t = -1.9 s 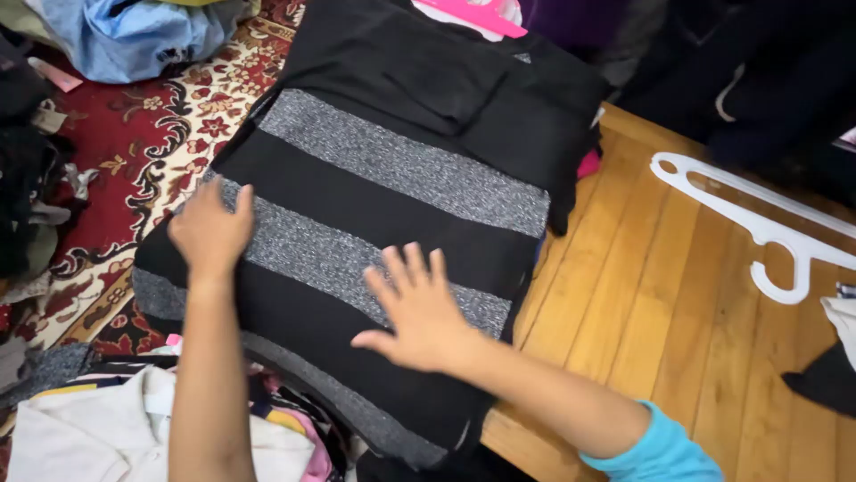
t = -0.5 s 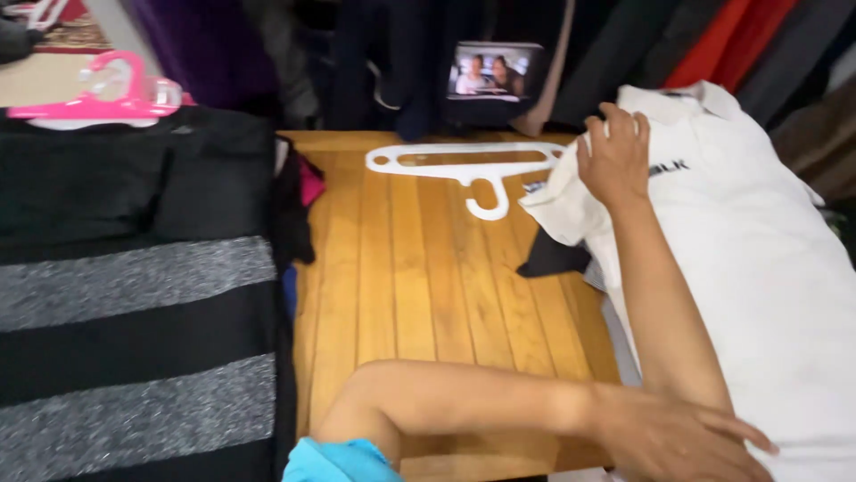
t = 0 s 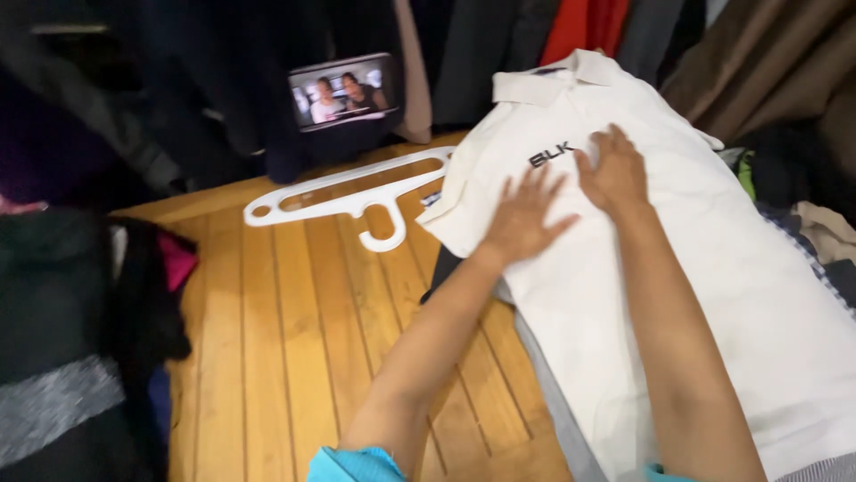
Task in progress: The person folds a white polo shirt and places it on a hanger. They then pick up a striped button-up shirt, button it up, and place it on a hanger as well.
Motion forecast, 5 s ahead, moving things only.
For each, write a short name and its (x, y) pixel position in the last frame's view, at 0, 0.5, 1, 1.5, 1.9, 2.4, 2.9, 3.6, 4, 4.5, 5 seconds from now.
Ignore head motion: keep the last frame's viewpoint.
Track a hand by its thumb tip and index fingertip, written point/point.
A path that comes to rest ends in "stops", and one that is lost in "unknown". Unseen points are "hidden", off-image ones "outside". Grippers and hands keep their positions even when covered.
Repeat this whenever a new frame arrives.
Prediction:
white BLK polo shirt: (655, 268) (655, 268) (600, 233) (603, 243) (611, 253) (619, 267) (541, 318) (306, 379) (341, 366) (341, 366) (348, 368)
left hand: (578, 220)/(567, 179) (506, 129)/(478, 125) (495, 85)/(490, 81) (562, 167)/(555, 150) (553, 221)/(543, 191) (555, 285)/(548, 247) (352, 347)/(346, 340) (87, 246)/(62, 243) (91, 291)/(73, 273) (112, 268)/(89, 250) (224, 274)/(219, 272)
right hand: (577, 152)/(595, 134) (567, 122)/(587, 103) (577, 100)/(588, 90) (647, 92)/(675, 77) (628, 106)/(641, 97) (648, 129)/(658, 114) (563, 200)/(572, 192) (448, 202)/(454, 189) (444, 226)/(453, 221) (483, 209)/(487, 193) (416, 228)/(411, 226)

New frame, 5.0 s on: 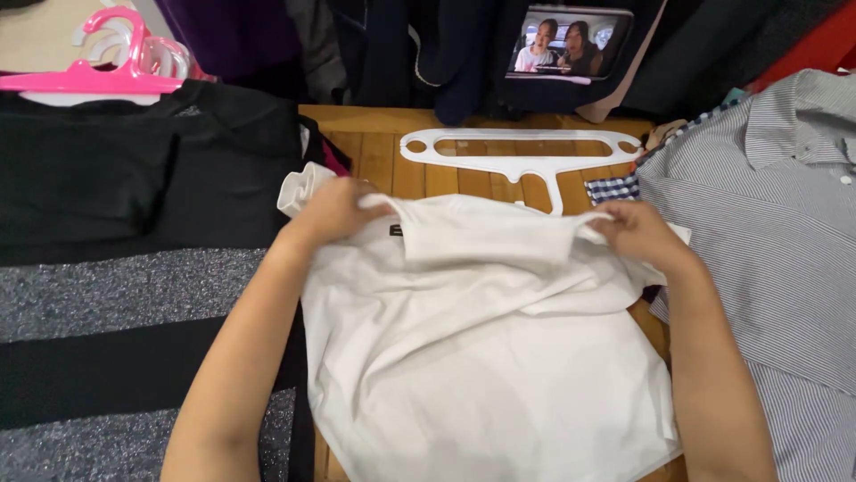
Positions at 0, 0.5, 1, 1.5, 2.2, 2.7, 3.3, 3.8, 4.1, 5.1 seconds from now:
white BLK polo shirt: (481, 335) (483, 322) (486, 329) (504, 299) (487, 300) (484, 288) (469, 263) (471, 262) (472, 267) (479, 284)
left hand: (390, 206)/(380, 201) (396, 249)/(393, 210) (355, 298)/(324, 301) (342, 196)/(335, 189) (422, 374)/(418, 345) (479, 359)/(471, 350) (490, 327)/(493, 303) (486, 298)/(499, 305) (495, 321)/(493, 310) (384, 200)/(393, 206)
right hand: (593, 220)/(586, 216) (582, 244)/(586, 221) (587, 314)/(615, 302) (647, 254)/(671, 223) (513, 395)/(509, 359) (514, 358)/(516, 349) (621, 294)/(611, 273) (514, 313)/(500, 284) (513, 310)/(505, 299) (502, 413)/(500, 378)

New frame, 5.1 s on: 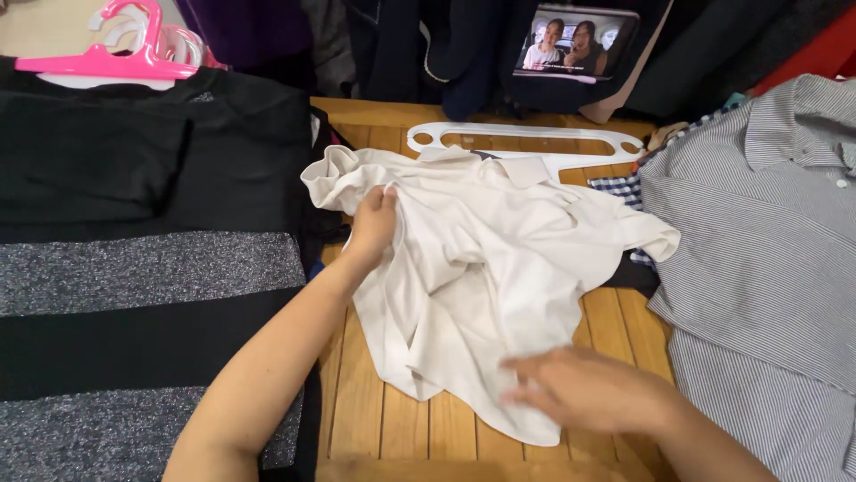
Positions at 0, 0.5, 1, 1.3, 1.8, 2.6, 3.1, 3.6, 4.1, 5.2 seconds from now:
white BLK polo shirt: (481, 274) (487, 283) (496, 286) (491, 286) (497, 295) (485, 313) (486, 320) (483, 334) (494, 339) (482, 320)
left hand: (391, 190)/(399, 196) (486, 280)/(484, 254) (410, 243)/(436, 240) (448, 287)/(461, 251) (457, 284)/(463, 249) (436, 278)/(458, 248) (459, 266)/(460, 250) (453, 310)/(453, 284) (434, 287)/(436, 268) (429, 277)/(433, 242)
right hand: (504, 394)/(502, 362) (559, 273)/(548, 256) (559, 303)/(561, 250) (552, 290)/(527, 264) (564, 287)/(539, 261) (533, 308)/(531, 276) (525, 302)/(531, 270) (530, 305)/(529, 276) (568, 304)/(557, 261) (546, 218)/(548, 205)

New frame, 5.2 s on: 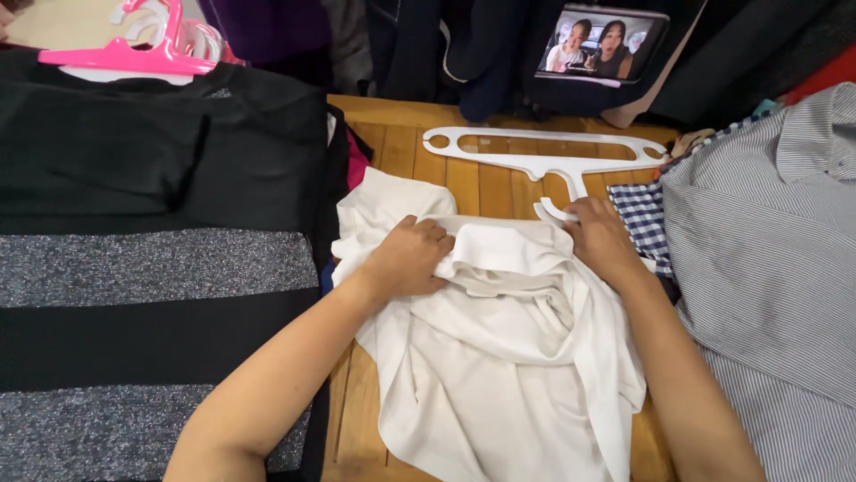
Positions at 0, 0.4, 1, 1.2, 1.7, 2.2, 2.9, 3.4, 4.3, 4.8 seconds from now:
white BLK polo shirt: (495, 328) (496, 331) (493, 331) (490, 338) (479, 318) (484, 350) (485, 334) (495, 332) (500, 292) (497, 310)
white plastic hanger: (546, 157) (528, 191) (505, 230) (511, 241) (530, 335) (496, 369) (518, 311) (517, 324) (593, 227) (588, 242)
left hand: (442, 282)/(447, 247) (442, 273)/(448, 236) (444, 247)/(449, 215) (445, 246)/(449, 214) (427, 232)/(414, 217) (454, 275)/(441, 258) (450, 271)/(462, 229) (464, 298)/(474, 279) (421, 274)/(441, 244) (430, 274)/(416, 235)
right hand: (564, 225)/(566, 211) (568, 236)/(564, 220) (519, 293)/(516, 238) (519, 294)/(517, 230) (561, 295)/(567, 304) (506, 357)/(495, 281) (526, 301)/(529, 260) (528, 302)/(509, 229) (599, 229)/(603, 186) (599, 247)/(599, 197)

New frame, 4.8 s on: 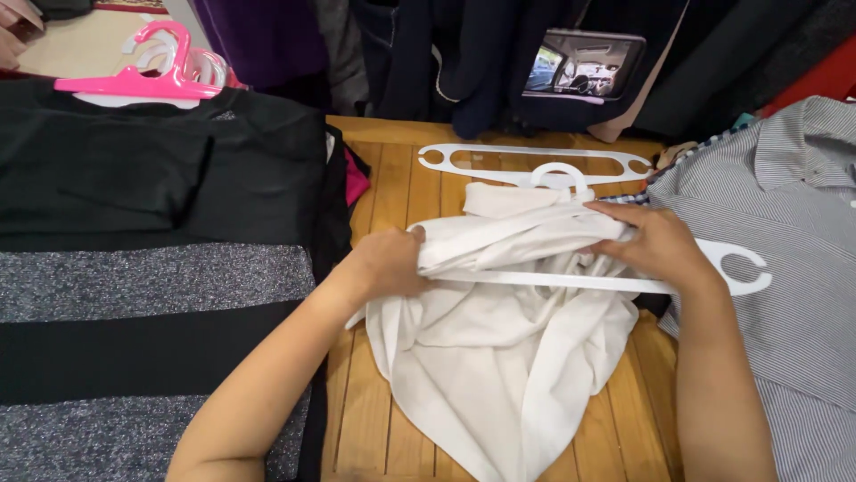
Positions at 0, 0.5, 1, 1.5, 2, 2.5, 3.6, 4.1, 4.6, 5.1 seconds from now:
white BLK polo shirt: (495, 315) (499, 304) (499, 297) (484, 309) (466, 298) (464, 267) (446, 288) (447, 288) (459, 283) (467, 300)
white plastic hanger: (578, 245) (591, 241) (578, 234) (543, 234) (491, 217) (433, 172) (435, 180) (437, 181) (439, 168) (462, 205)
left hand: (428, 281)/(415, 244) (415, 223)/(417, 201) (431, 273)/(455, 250) (447, 235)/(426, 204) (403, 226)/(380, 205) (346, 206)/(308, 212) (350, 205)/(332, 201) (352, 206)/(333, 202) (349, 201)/(331, 196) (364, 220)/(343, 204)
right hand: (591, 252)/(590, 204) (591, 247)/(599, 200) (597, 233)/(596, 190) (561, 244)/(555, 203) (599, 222)/(598, 206) (658, 262)/(647, 239) (503, 262)/(511, 231) (476, 299)/(469, 297) (581, 209)/(590, 211) (641, 235)/(653, 201)

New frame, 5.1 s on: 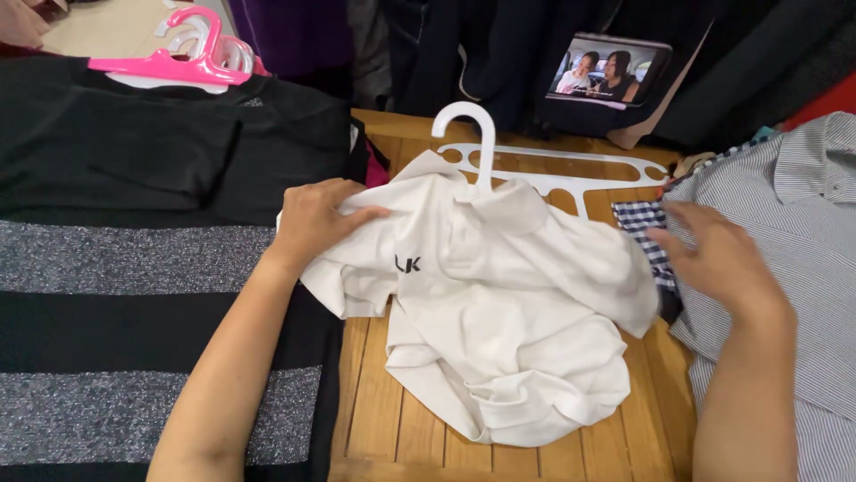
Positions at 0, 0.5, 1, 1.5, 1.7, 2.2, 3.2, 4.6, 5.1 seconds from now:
white BLK polo shirt: (481, 295) (491, 290) (491, 302) (494, 303) (507, 320) (522, 340) (522, 332) (540, 347) (491, 345)
white plastic hanger: (481, 201) (483, 193) (515, 210) (516, 218) (560, 255) (604, 283) (588, 267) (615, 244) (524, 229)
left hand: (385, 211)/(364, 194) (382, 204)/(363, 188) (409, 219)/(395, 197) (415, 224)/(404, 198) (445, 255)/(442, 228) (470, 259)/(466, 256) (527, 295)/(520, 275) (419, 253)/(408, 252) (320, 230)/(314, 203)
right hand: (657, 240)/(670, 207) (685, 218)/(667, 219) (578, 246)/(584, 210) (590, 263)/(583, 255) (614, 216)/(630, 171) (605, 212)/(597, 203) (630, 194)/(626, 195) (669, 181)/(674, 159) (564, 201)/(566, 172)

